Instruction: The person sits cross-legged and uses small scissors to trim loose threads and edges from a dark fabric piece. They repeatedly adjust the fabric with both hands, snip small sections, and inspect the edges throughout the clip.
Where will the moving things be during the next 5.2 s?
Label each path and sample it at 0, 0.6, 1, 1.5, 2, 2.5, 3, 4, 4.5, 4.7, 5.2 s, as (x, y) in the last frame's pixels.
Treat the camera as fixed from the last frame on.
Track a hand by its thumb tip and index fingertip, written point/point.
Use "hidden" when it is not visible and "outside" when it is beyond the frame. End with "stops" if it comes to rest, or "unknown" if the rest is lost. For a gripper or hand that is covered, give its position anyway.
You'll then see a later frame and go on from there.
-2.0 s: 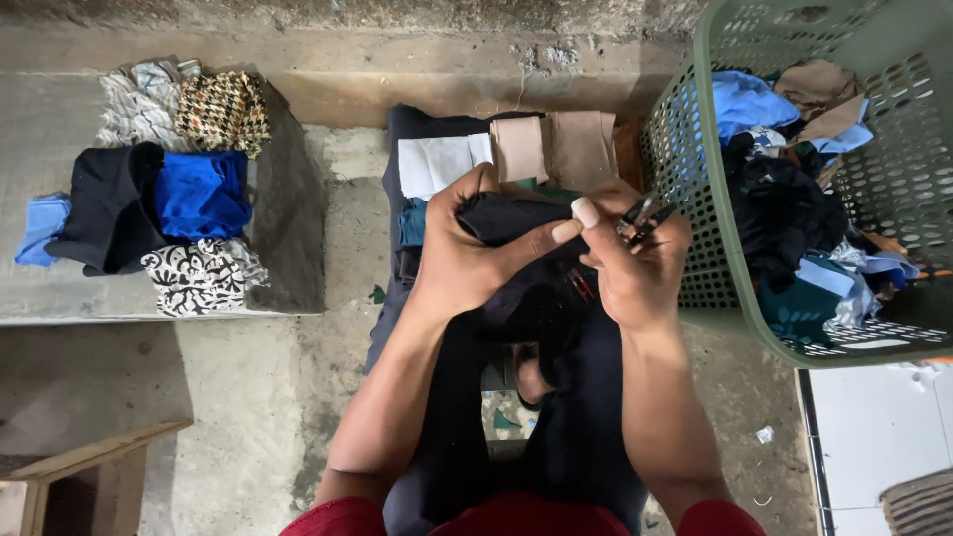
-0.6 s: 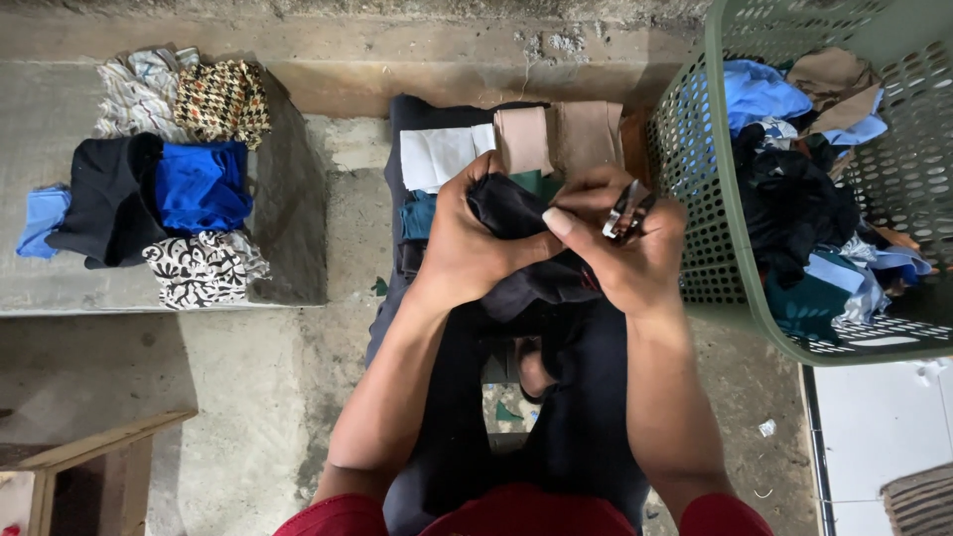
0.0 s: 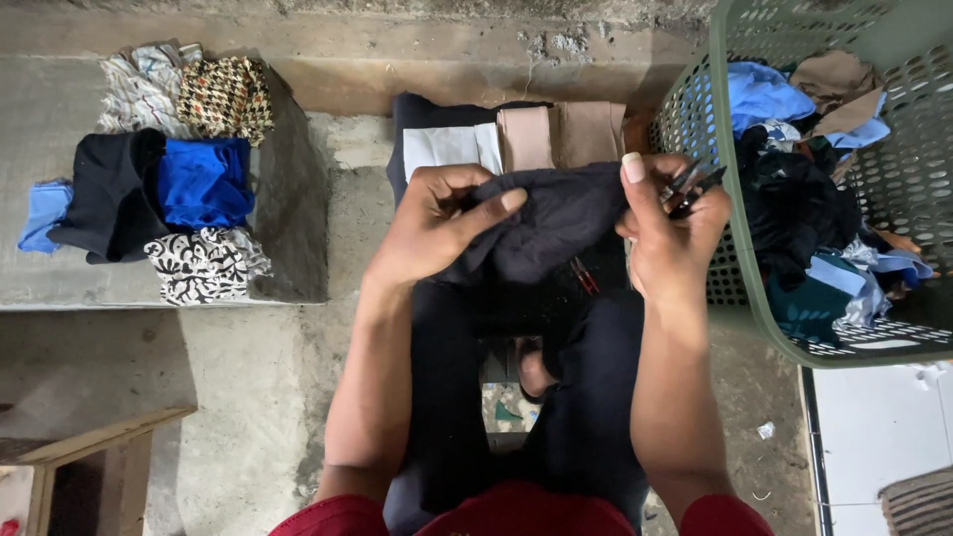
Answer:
dark gray fabric piece: (543, 220) (526, 228) (504, 214) (523, 222) (539, 238) (556, 242) (519, 246) (490, 258) (490, 272) (499, 274) (479, 251)
small metal thread scissors: (686, 189) (650, 206) (641, 200) (624, 218) (646, 212) (636, 215) (621, 221) (605, 229) (609, 256) (607, 266) (642, 252)
left hand: (521, 199)/(500, 217) (527, 185)/(487, 203) (547, 212)/(488, 212) (559, 247)/(515, 225) (522, 221)/(494, 218) (556, 216)/(548, 172) (546, 216)/(504, 248) (534, 218)/(516, 203) (533, 230)/(518, 216) (542, 230)/(526, 215) (505, 196)/(488, 191)
right hand: (627, 165)/(627, 178) (585, 191)/(591, 205) (588, 187)/(575, 180) (548, 211)/(560, 213) (587, 194)/(598, 203) (572, 196)/(582, 200) (543, 228)/(556, 209) (640, 212)/(572, 184) (551, 265)/(566, 261) (548, 251)/(570, 287) (587, 232)/(594, 259)

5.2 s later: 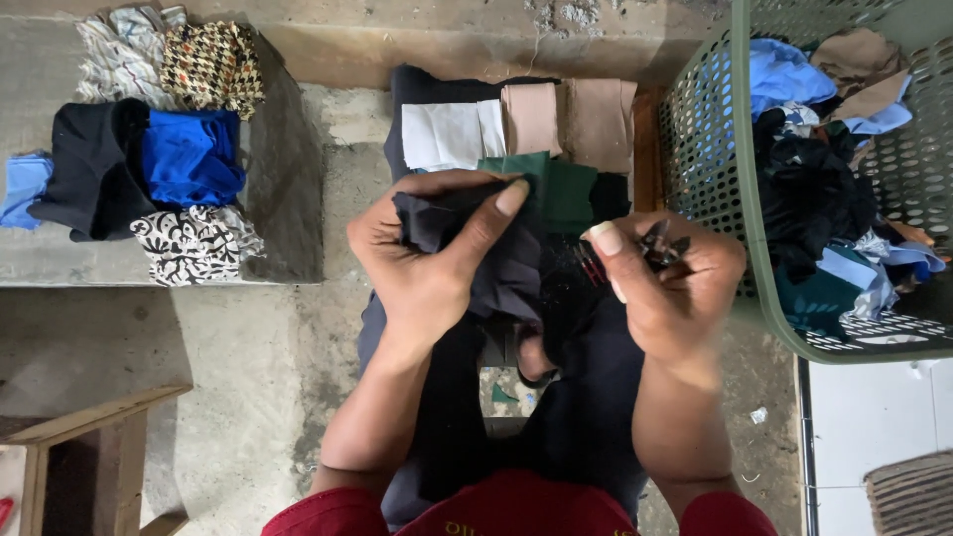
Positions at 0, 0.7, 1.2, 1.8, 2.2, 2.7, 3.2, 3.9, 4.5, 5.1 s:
dark gray fabric piece: (484, 250) (456, 223) (482, 226) (503, 225) (520, 222) (524, 223) (557, 241) (493, 212) (469, 228) (477, 239)
small metal thread scissors: (660, 252) (710, 254) (653, 261) (656, 258) (704, 226) (711, 231) (708, 231) (652, 200) (650, 194) (645, 232)
left hand: (514, 189)/(495, 184) (454, 166)/(426, 171) (484, 181)/(451, 193) (444, 191)/(410, 188) (438, 182)/(426, 156) (432, 201)/(413, 191) (531, 207)/(571, 203) (454, 192)/(442, 226) (519, 219)/(441, 218) (544, 238)/(437, 244)
right hand: (601, 229)/(606, 257) (663, 249)/(676, 257) (594, 249)/(585, 217) (579, 231)/(578, 227) (610, 200)/(615, 194) (630, 201)/(610, 195) (625, 189)/(605, 187) (552, 181)/(551, 182) (559, 186)/(560, 195) (558, 232)/(566, 220)

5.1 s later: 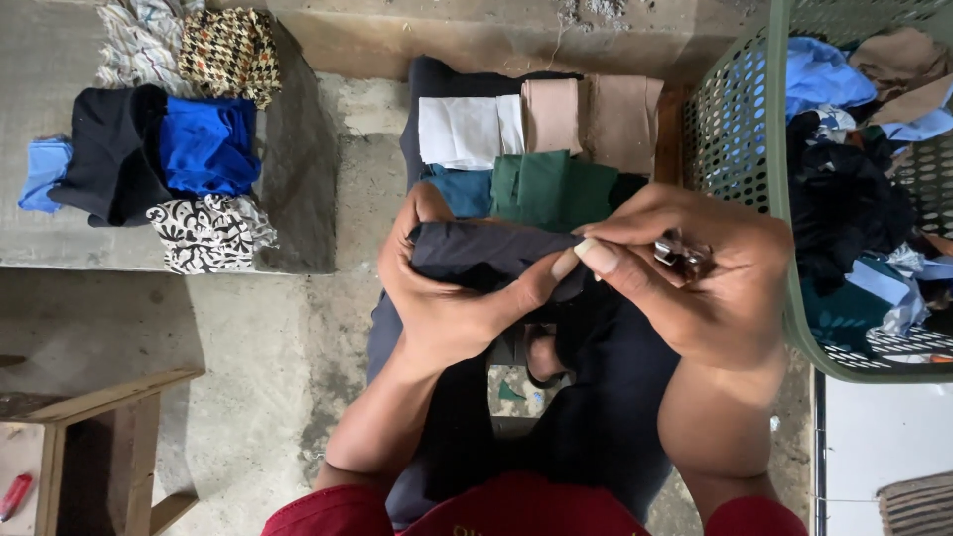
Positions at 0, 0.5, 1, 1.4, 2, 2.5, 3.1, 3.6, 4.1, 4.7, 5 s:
small metal thread scissors: (679, 253) (645, 247) (603, 253) (596, 251) (597, 249) (599, 246) (607, 249) (609, 248) (610, 246) (607, 260) (604, 261)
left hand: (570, 256)/(457, 258) (571, 267)/(458, 254) (571, 259)/(456, 254) (573, 258)/(453, 259) (573, 253)/(445, 258) (575, 254)/(448, 259) (583, 262)/(463, 263) (588, 262)/(463, 263) (583, 263)/(463, 260) (578, 277)/(474, 259) (581, 278)/(472, 259)
right hand: (585, 249)/(593, 237) (657, 252)/(618, 206) (613, 258)/(591, 241) (607, 258)/(588, 241) (607, 251)/(587, 251) (607, 242)/(593, 256) (619, 250)/(597, 265) (617, 249)/(593, 256) (622, 244)/(599, 241) (615, 260)/(604, 289) (613, 260)/(600, 283)

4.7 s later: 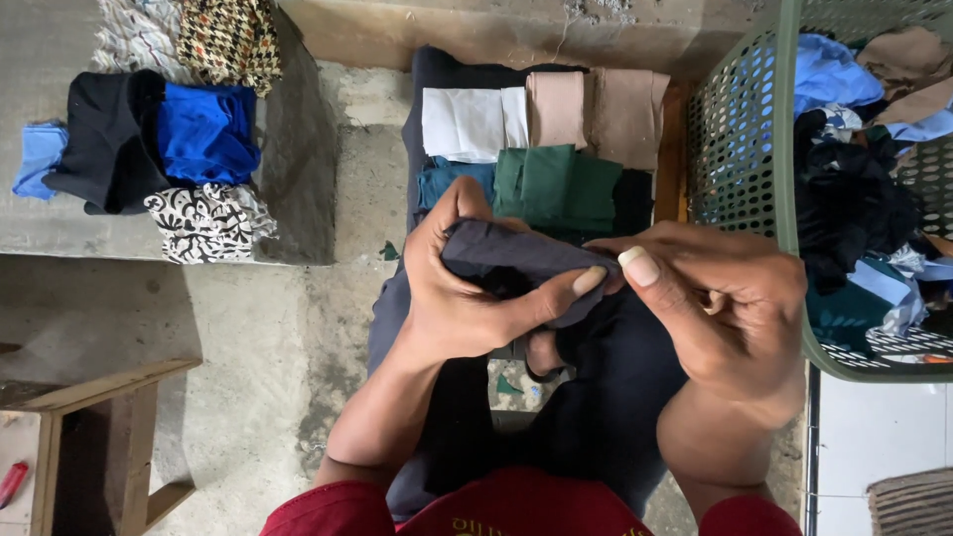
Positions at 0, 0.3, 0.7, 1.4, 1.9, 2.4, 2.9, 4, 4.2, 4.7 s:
small metal thread scissors: (619, 258) (617, 258) (666, 272) (685, 250) (666, 282) (679, 284) stops
right hand: (628, 258)/(615, 286) (626, 258)/(612, 280) (630, 287)/(615, 246) (652, 244)/(628, 213) (629, 264)/(610, 294) (619, 252)/(609, 291) (621, 252)/(611, 287) stops

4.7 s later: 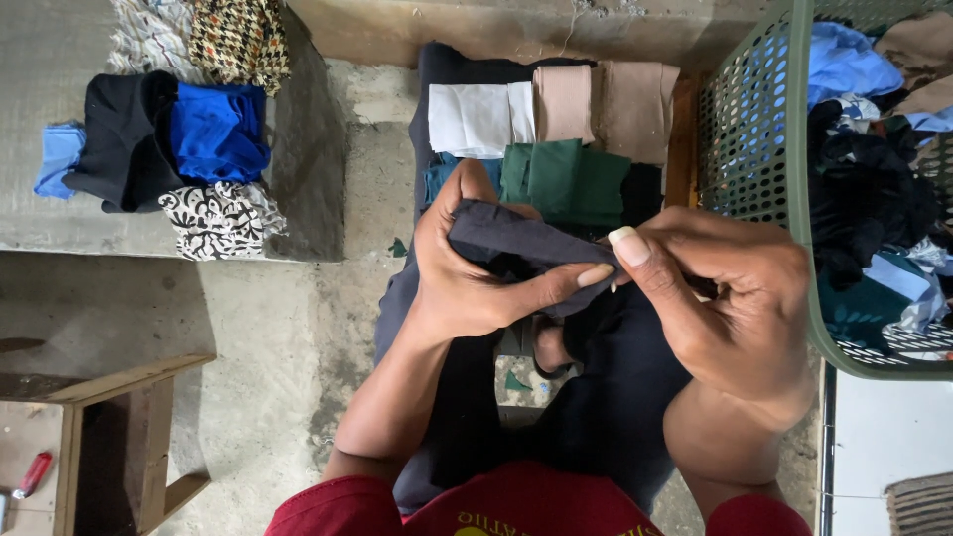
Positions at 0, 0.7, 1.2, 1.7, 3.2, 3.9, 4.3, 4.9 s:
dark gray fabric piece: (530, 246) (534, 247) (535, 246) (536, 246) (531, 247) (556, 265) (559, 261) (550, 267)
small metal thread scissors: (683, 277) (684, 276) (683, 276) (685, 276) (671, 269) (700, 261) (699, 232) (732, 208)
left hand: (600, 270)/(488, 234) (598, 273)/(501, 235) (598, 269)/(499, 237) (605, 270)/(497, 235) (595, 280)/(519, 239) (572, 248)/(480, 226) (544, 244)/(487, 211) (560, 241)/(534, 258)
right hand: (621, 239)/(621, 280) (618, 237)/(613, 279) (616, 234)/(632, 289) (622, 234)/(644, 297) (585, 263)/(596, 248) (608, 246)/(625, 253) (610, 230)/(621, 240) (615, 212)/(633, 236)

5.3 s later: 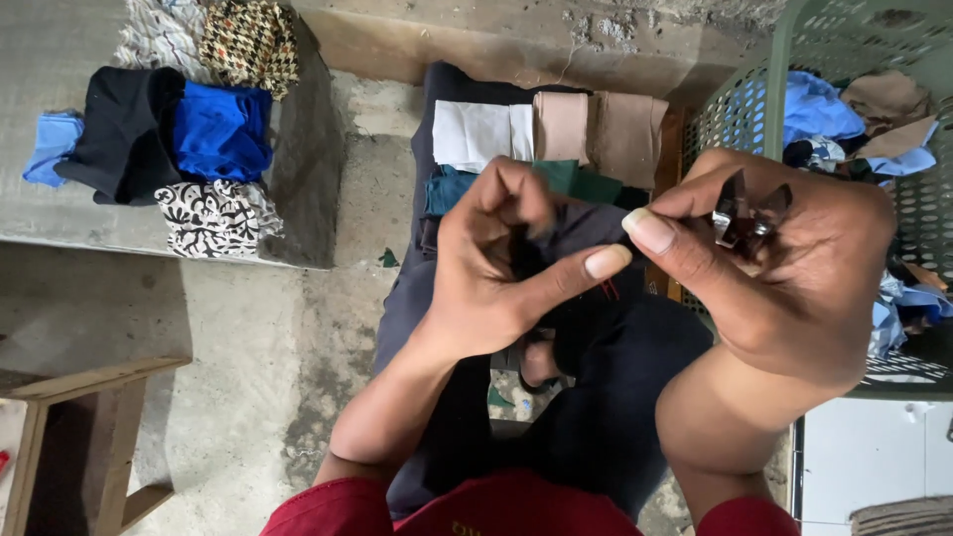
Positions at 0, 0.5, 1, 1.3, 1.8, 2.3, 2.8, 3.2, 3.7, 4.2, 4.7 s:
dark gray fabric piece: (573, 246) (565, 248) (562, 250) (559, 262) (573, 278) (573, 270) (572, 265) (573, 265) (582, 268) stops
small metal thread scissors: (748, 214) (748, 213) (722, 222) (723, 230) (704, 277) stops
left hand: (610, 249)/(524, 240) (602, 240)/(518, 265) (589, 240)/(486, 260) (596, 252)/(479, 265) (599, 276)/(477, 258) (606, 262)/(484, 248) (609, 255)/(489, 245) (607, 263)/(488, 239) (606, 256)/(483, 234) stops
right hand: (643, 215)/(648, 230) (645, 211)/(652, 222) (623, 219)/(637, 226) (625, 236)/(633, 206) (652, 262)/(634, 244) (650, 247)/(626, 251) (645, 240)/(633, 247) (644, 239)/(626, 261) (644, 242)/(628, 257) (639, 240)/(641, 277) (637, 236)/(641, 274)

